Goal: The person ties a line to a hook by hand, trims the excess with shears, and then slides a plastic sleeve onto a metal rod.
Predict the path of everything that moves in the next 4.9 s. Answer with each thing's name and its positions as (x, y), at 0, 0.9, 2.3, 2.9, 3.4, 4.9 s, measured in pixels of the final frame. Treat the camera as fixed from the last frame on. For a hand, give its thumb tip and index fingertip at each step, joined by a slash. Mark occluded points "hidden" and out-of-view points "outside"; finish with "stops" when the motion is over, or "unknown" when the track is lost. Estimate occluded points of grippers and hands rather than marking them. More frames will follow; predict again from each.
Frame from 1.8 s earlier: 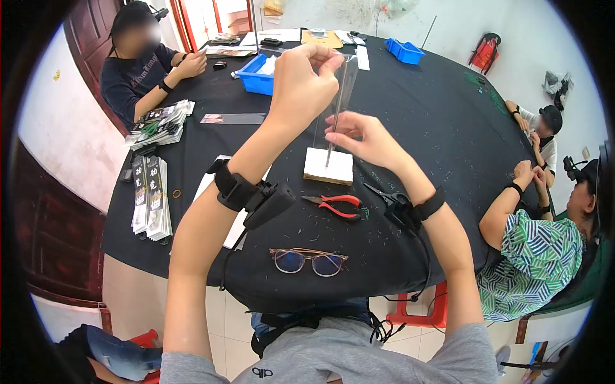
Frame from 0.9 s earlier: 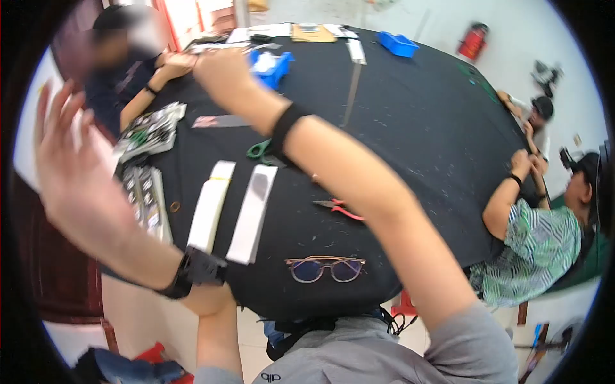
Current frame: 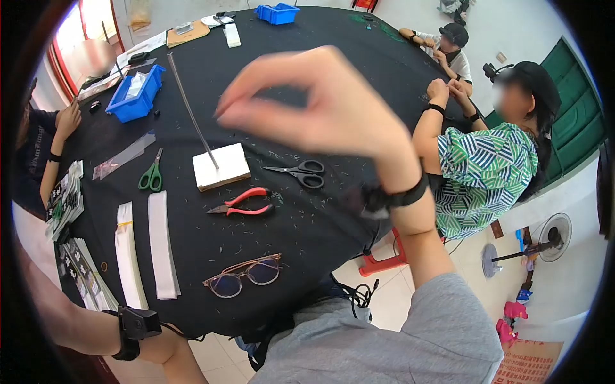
green fishing line with hooks: hidden hidden (241, 204) (253, 292) (241, 292) (241, 295)
right hand: (239, 119)/(237, 110) (370, 111)/(364, 108) (248, 205)/(247, 201) (267, 298)/(259, 289) (268, 349)/(290, 343) (246, 297)/(238, 288)

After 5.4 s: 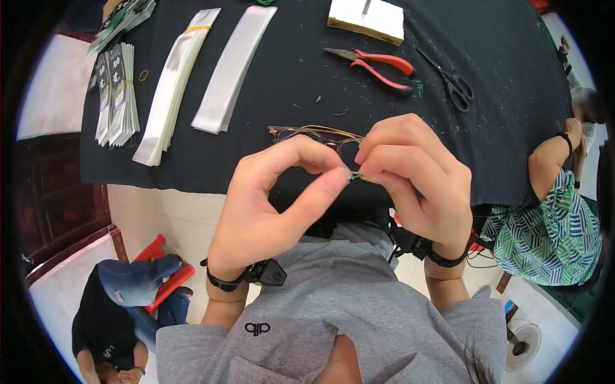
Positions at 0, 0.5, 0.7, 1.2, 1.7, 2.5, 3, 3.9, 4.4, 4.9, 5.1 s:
green fishing line with hooks: (354, 175) (360, 167) (360, 170) (361, 173) (365, 186) (372, 203) (369, 197) (351, 181) (366, 185) (349, 179) (353, 190)
left hand: (337, 178)/(340, 167) (343, 180)/(353, 170) (340, 176)/(346, 173) (346, 186)/(353, 175) (351, 202)/(357, 189) (362, 217)/(361, 209) (352, 207)/(359, 198) (300, 181)/(310, 173) (341, 192)/(351, 169) (278, 203)/(279, 197) (278, 234)/(284, 230)
right hand: (366, 174)/(373, 166) (366, 174)/(374, 160) (367, 170)/(381, 157) (365, 175)/(372, 163) (374, 173)/(380, 158) (376, 197)/(378, 187) (373, 208)/(382, 183) (392, 185)/(394, 175) (383, 193)/(383, 183) (400, 175)/(399, 167) (408, 163)/(409, 155)

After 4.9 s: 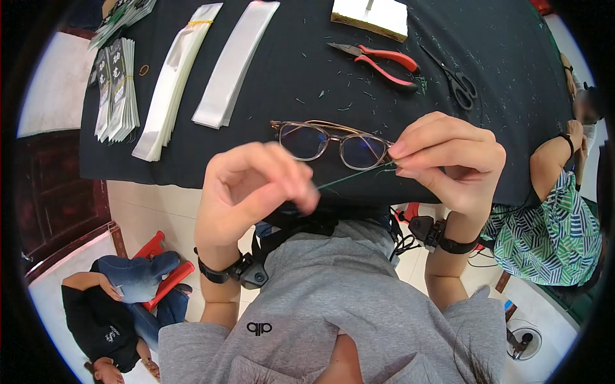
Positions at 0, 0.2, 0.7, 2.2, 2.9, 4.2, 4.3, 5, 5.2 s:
green fishing line with hooks: (354, 175) (357, 186) (332, 173) (350, 168) (353, 165) (354, 162) (354, 164) (350, 165) (351, 170)
left hand: (280, 199)/(282, 192) (280, 230)/(286, 226) (120, 230)/(117, 260) (337, 185)/(347, 170) (335, 178)/(349, 158) (337, 179)/(347, 161) (341, 181)/(349, 165) (344, 174)/(357, 173) (343, 177)/(356, 176)
right hand: (405, 172)/(404, 163) (413, 159)/(414, 151) (366, 165)/(366, 163) (358, 181)/(370, 152) (361, 173)/(368, 157) (348, 177)/(358, 160) (350, 175)/(365, 161) (456, 99)/(471, 90) (455, 87)/(470, 78)

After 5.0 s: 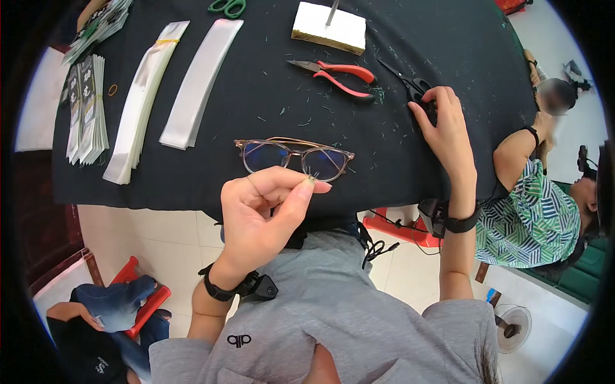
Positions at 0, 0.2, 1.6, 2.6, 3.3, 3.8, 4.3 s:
green fishing line with hooks: (312, 178) (314, 181) (298, 169) (298, 167) (303, 169) (300, 171) (301, 158)
red-handled pliers: (332, 74) (332, 74) (353, 172) (341, 162) (342, 86) (335, 88) (335, 88)
black scissors: (411, 84) (411, 84) (411, 84) (411, 84) (411, 84) (422, 83) (454, 97)
left hand: (307, 187)/(320, 184) (307, 189)/(319, 187) (293, 177)/(304, 173) (294, 176)/(305, 179) (295, 177)/(308, 181) (292, 183)/(307, 182) (296, 168)/(310, 173)
right hand: (414, 105)/(428, 96) (412, 94)/(427, 84) (362, 201)/(376, 188) (363, 193)/(376, 183) (383, 88)/(389, 77) (433, 90)/(435, 82) (463, 114)/(426, 90)

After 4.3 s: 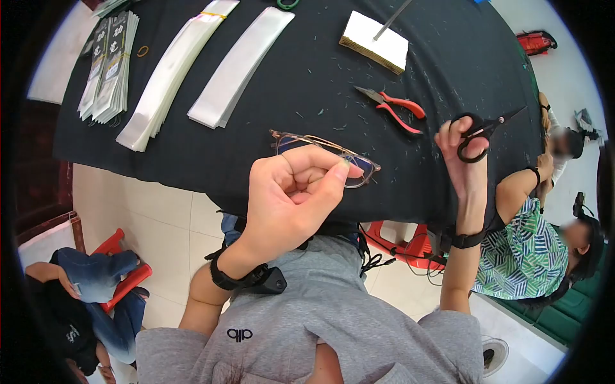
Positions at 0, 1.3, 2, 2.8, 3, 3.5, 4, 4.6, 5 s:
green fishing line with hooks: (347, 160) (359, 166) (358, 148) (363, 156) (365, 154) (370, 152) (368, 158) (369, 150) (369, 159)
black scissors: (480, 132) (385, 164) (385, 154) (387, 149) (388, 150) (396, 147) (390, 151) (417, 144) (394, 152)
left hand: (342, 169)/(352, 176) (352, 172)/(363, 166) (350, 157)/(361, 152) (358, 161)/(365, 149) (359, 162)/(367, 148) (361, 163)/(368, 156) (363, 166)/(372, 155) (361, 162)/(371, 163) (363, 167)/(375, 158)
right hand: (486, 148)/(455, 120) (375, 197)/(406, 159) (378, 180)/(404, 156) (368, 186)/(400, 140) (372, 180)/(404, 144) (375, 187)/(406, 138) (372, 185)/(402, 139) (382, 177)/(427, 139) (374, 185)/(410, 146)

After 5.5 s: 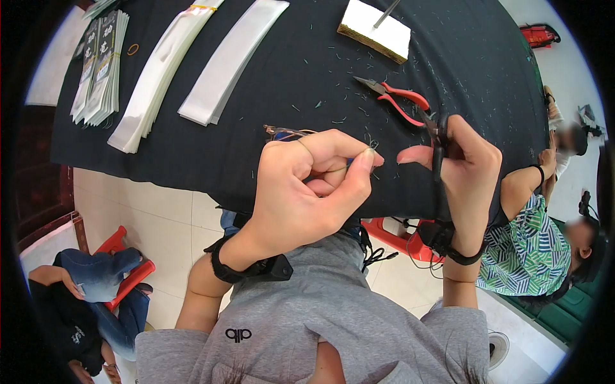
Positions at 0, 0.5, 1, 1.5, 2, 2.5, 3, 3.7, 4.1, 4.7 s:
green fishing line with hooks: (371, 148) (371, 149) (370, 159) (374, 160) (371, 155) (372, 148) (395, 158) (398, 180) (418, 185) (486, 214)
black scissors: (438, 144) (433, 139) (471, 129) (465, 131) (456, 127) (454, 116) stops
left hand: (359, 161)/(370, 160) (359, 158)/(373, 161) (360, 169)/(369, 182) (360, 170)/(371, 179) (359, 165)/(372, 173) (366, 154)/(379, 153) (383, 166)/(391, 177) (385, 180)/(394, 196) (380, 173)/(409, 184) (209, 246)/(251, 242)
right hand: (400, 156)/(448, 146) (395, 170)/(437, 127) (454, 136)/(475, 140) (455, 139)/(478, 135) (447, 133)/(463, 136) (409, 157)/(426, 138) (414, 171)/(397, 126) (400, 182)/(404, 172) (426, 188)/(439, 183) (580, 180)/(583, 174)

